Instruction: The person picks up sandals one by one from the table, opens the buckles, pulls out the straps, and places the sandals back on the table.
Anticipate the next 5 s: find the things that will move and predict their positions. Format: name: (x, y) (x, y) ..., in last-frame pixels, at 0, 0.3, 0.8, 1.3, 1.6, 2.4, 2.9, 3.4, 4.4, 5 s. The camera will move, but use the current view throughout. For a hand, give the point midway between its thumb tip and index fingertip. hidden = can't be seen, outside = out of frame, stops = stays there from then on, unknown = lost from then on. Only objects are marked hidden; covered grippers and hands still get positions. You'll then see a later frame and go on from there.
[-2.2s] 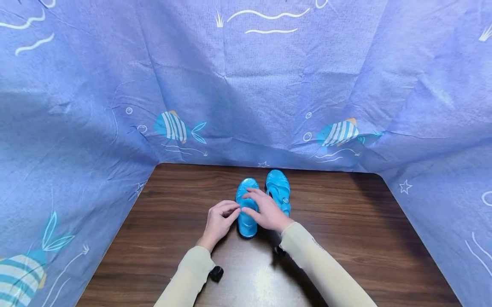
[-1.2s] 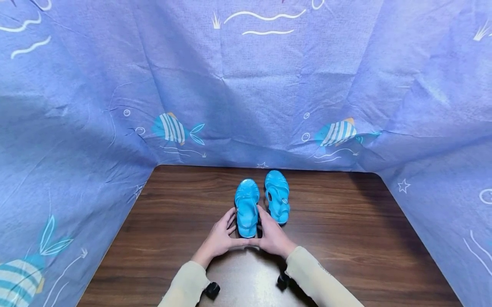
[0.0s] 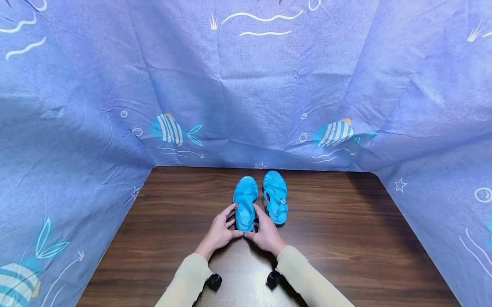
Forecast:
left hand: (239, 219) (239, 215) (240, 211) (238, 211) (235, 214) (252, 243) (267, 230) (272, 220) (273, 220) (273, 226)

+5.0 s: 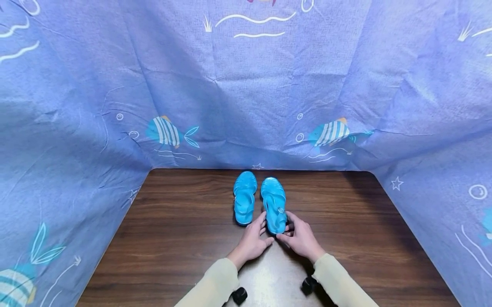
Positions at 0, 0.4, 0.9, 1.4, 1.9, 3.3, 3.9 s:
left hand: (271, 226) (270, 227) (266, 225) (275, 217) (285, 214) stops

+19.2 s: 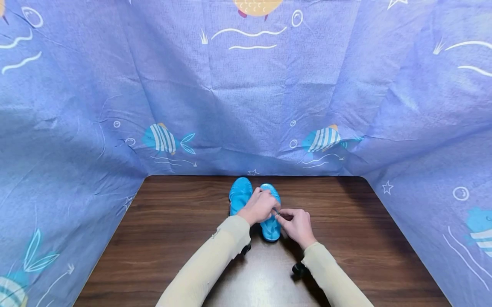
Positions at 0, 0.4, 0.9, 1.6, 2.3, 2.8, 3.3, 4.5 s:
left hand: (278, 214) (277, 213) (277, 213) (275, 213) (266, 208) (267, 215) (275, 221) (270, 226)

